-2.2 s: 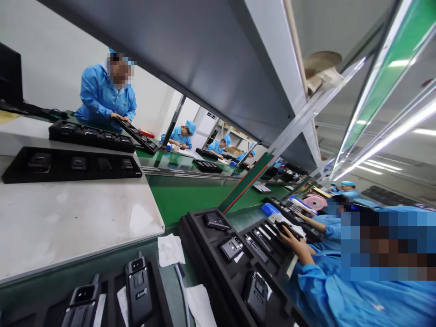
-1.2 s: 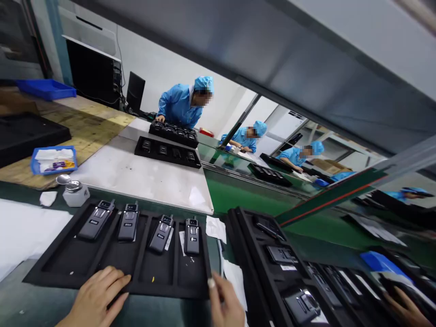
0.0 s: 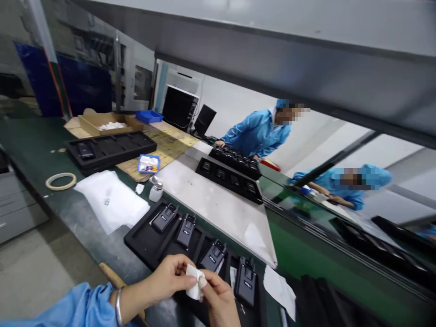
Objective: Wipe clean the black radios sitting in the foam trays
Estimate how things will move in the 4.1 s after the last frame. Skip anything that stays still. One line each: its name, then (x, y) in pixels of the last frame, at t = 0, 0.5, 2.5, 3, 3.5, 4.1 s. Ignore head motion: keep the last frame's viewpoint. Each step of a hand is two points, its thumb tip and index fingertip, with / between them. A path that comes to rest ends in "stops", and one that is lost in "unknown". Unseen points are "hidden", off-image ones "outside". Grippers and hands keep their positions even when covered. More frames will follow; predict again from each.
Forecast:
black radio: (164, 217) (164, 217) (164, 217) (172, 213) (161, 230) (158, 234)
white cleaning wipe: (196, 282) (180, 269) (166, 187) (182, 213) (204, 251) (176, 224)
left hand: (197, 279)/(193, 270) (182, 261)/(184, 252) (159, 249)/(155, 252) (172, 218)/(171, 199) (157, 239)/(162, 216) (153, 241)/(160, 217)
right hand: (203, 277)/(197, 276) (177, 274)/(179, 262) (166, 183)/(163, 185) unknown

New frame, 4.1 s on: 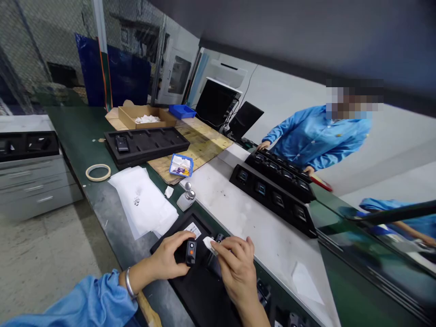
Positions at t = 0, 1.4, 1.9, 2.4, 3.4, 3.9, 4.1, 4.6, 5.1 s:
black radio: (189, 252) (181, 247) (193, 237) (203, 228) (205, 230) (192, 230) stops
white cleaning wipe: (209, 243) (186, 238) (225, 234) (189, 192) hidden hidden hidden hidden hidden
small folded white wipe: (169, 192) (169, 192) (169, 192) (169, 192) (169, 192) (169, 190) (169, 185) (197, 256) (198, 268)
right hand: (217, 248)/(206, 243) (204, 237)/(195, 233) (230, 236)/(227, 233) (197, 190)/(193, 191) unknown

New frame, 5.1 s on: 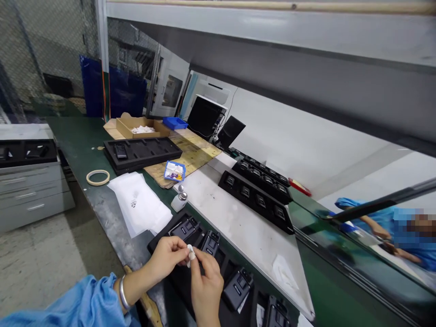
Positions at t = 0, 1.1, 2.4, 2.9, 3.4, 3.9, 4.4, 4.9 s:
black radio: (211, 244) hidden (221, 268) (213, 280) (215, 274) (214, 273) (214, 273) (214, 278)
small folded white wipe: (190, 254) (182, 193) outside (218, 271) (222, 260) (232, 265) (226, 267) (219, 266)
left hand: (193, 248)/(187, 254) (170, 255)/(181, 252) (220, 279)/(228, 242) (209, 288)/(218, 253) (211, 286)/(217, 248) (211, 284)/(216, 245) (210, 284)/(216, 246) (211, 286)/(218, 248)
right hand: (191, 255)/(190, 249) (185, 194)/(181, 196) outside (221, 271)/(216, 271) (225, 263)/(222, 265) (231, 262)/(228, 265) (227, 264)/(223, 266) (222, 265)/(218, 268)

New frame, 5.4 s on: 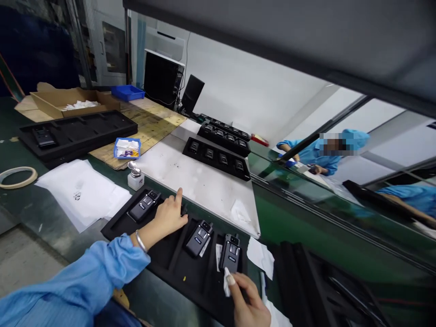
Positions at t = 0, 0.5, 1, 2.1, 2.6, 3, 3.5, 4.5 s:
black radio: (183, 213) (174, 219) stops
black radio: (198, 239) (207, 238) hidden (213, 276) (211, 272) (212, 277) (211, 279) (209, 247)
small folded white wipe: (227, 281) (242, 317) (249, 303) (232, 264) (226, 268) (221, 274) (214, 271) (241, 305)
left hand: (182, 214)/(179, 189) (212, 238)/(210, 212) unknown
right hand: (230, 280)/(231, 280) (248, 312)/(240, 311) (255, 303)/(249, 303) (232, 260)/(229, 262) (230, 265)/(227, 266) (227, 268)/(223, 270) (226, 269)/(221, 271) (248, 308)/(244, 305)

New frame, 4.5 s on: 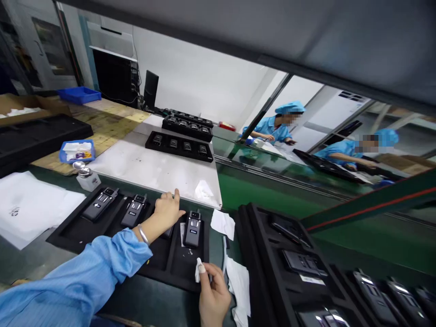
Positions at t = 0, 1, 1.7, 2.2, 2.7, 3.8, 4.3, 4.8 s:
black radio: (193, 230) (192, 261) (196, 261) (195, 258) (193, 247) (190, 233) stops
small folded white wipe: (199, 269) (193, 254) (201, 253) (204, 240) (219, 271) (186, 273) (174, 272) (145, 242)
left hand: (186, 211)/(178, 190) (191, 271)/(196, 232) (193, 271)/(198, 231) (193, 268)/(197, 230) (196, 257)/(196, 218) (191, 267)/(186, 269) (173, 267)/(173, 269) (116, 246)/(125, 229)
right hand: (203, 269)/(202, 268) (200, 251)/(195, 253) (207, 246)/(204, 249) (208, 243)/(206, 246) (221, 271)/(222, 270) (190, 272)/(192, 270) (175, 272)/(182, 260) (149, 236)/(146, 232)

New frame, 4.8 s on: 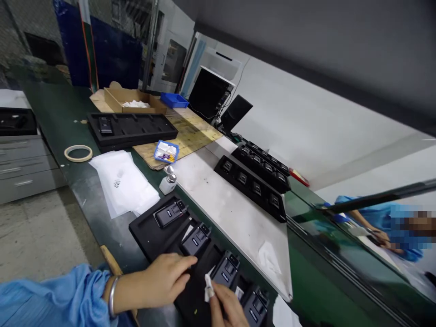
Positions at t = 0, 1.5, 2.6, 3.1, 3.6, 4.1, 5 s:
small folded white wipe: (208, 287) (186, 211) (203, 222) (202, 219) (224, 235) (230, 246) (248, 256)
left hand: (184, 273)/(196, 259) (158, 241)/(171, 222) (189, 278)/(200, 253) (183, 267)/(200, 252) (182, 265)/(200, 253) (183, 267)/(200, 255) (207, 302)/(231, 292)
right hand: (215, 284)/(212, 275) (194, 210)/(185, 209) (212, 223)/(201, 223) (215, 224)/(205, 223) (231, 237)/(220, 233) (241, 251)/(229, 248) (255, 262)/(243, 259)

